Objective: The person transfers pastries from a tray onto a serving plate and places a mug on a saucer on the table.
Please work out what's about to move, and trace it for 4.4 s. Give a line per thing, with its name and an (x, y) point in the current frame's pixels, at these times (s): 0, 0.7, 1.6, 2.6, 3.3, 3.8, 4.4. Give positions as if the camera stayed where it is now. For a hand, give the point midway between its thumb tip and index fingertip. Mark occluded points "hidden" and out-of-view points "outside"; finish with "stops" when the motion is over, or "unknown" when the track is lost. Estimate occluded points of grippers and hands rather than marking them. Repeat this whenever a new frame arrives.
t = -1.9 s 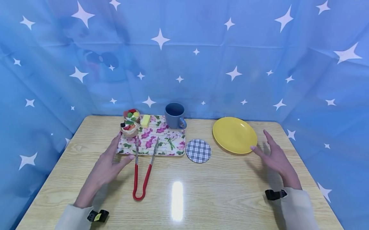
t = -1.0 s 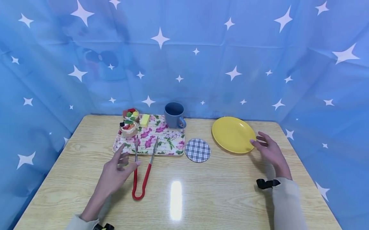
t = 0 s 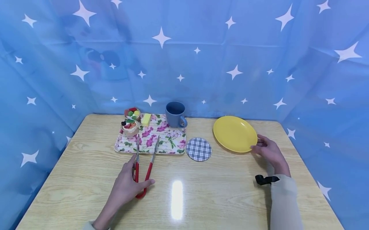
red-handled metal tongs: (144, 165) (144, 165) (140, 160) (129, 148) (121, 143) stops
left hand: (148, 166) (147, 168) (143, 162) (133, 148) (125, 144) stops

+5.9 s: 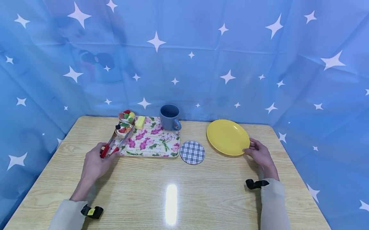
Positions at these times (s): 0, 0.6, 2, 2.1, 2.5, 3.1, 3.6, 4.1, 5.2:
red-handled metal tongs: (112, 147) (114, 147) (126, 145) (128, 146) (133, 147) (141, 149) (147, 149) (153, 149) (168, 147)
fruit tart with blackberry: (123, 130) (126, 129) (139, 128) (141, 127) (148, 130) (155, 132) (162, 131) (169, 133) (185, 131)
left hand: (116, 148) (119, 147) (131, 146) (132, 146) (139, 148) (146, 151) (152, 151) (158, 150) (173, 149)

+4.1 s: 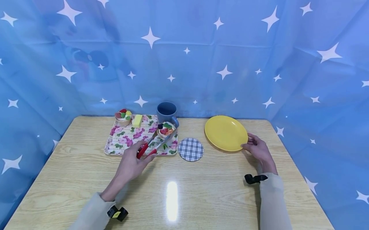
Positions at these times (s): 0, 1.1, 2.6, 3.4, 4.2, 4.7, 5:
red-handled metal tongs: (150, 148) (166, 145) (184, 137) (193, 133) (202, 129) (205, 128) (206, 129)
fruit tart with blackberry: (166, 130) (182, 128) (200, 122) (207, 119) (215, 117) (217, 118) (218, 119)
left hand: (156, 149) (171, 146) (190, 138) (199, 134) (208, 130) (210, 131) (211, 132)

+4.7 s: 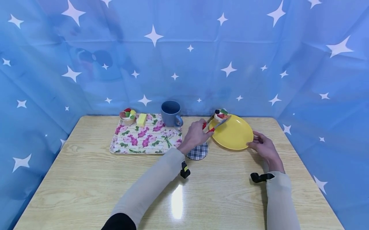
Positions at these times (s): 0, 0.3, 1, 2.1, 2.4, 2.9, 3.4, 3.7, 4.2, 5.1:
red-handled metal tongs: (209, 127) (210, 128) (211, 130) (209, 133) (208, 134) (209, 136) (201, 135) (194, 135) (185, 133) (167, 130)
left hand: (215, 129) (216, 130) (216, 131) (215, 133) (213, 135) (213, 137) (206, 137) (200, 136) (190, 134) (171, 130)

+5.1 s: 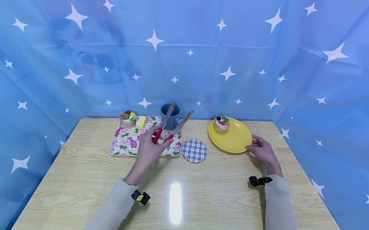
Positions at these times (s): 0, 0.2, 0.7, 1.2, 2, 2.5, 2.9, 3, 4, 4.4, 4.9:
red-handled metal tongs: (166, 133) (162, 132) (151, 128) (141, 127) (128, 128) (122, 128) (120, 129) (119, 129) (118, 132) stops
left hand: (171, 133) (167, 132) (156, 129) (145, 127) (132, 128) (126, 128) (123, 130) (123, 130) (121, 134) stops

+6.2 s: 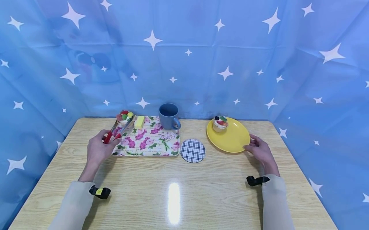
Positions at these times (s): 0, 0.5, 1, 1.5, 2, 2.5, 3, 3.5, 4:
red-handled metal tongs: (115, 134) (117, 133) (120, 131) (122, 130) (126, 129) (131, 128) (137, 126) (145, 124) (152, 123)
fruit tart with yellow topping: (125, 118) (128, 116) (132, 114) (135, 112) (140, 111) (145, 109) (151, 107) (160, 106) (168, 106)
left hand: (119, 135) (121, 134) (124, 132) (126, 131) (130, 130) (135, 130) (141, 127) (150, 125) (157, 125)

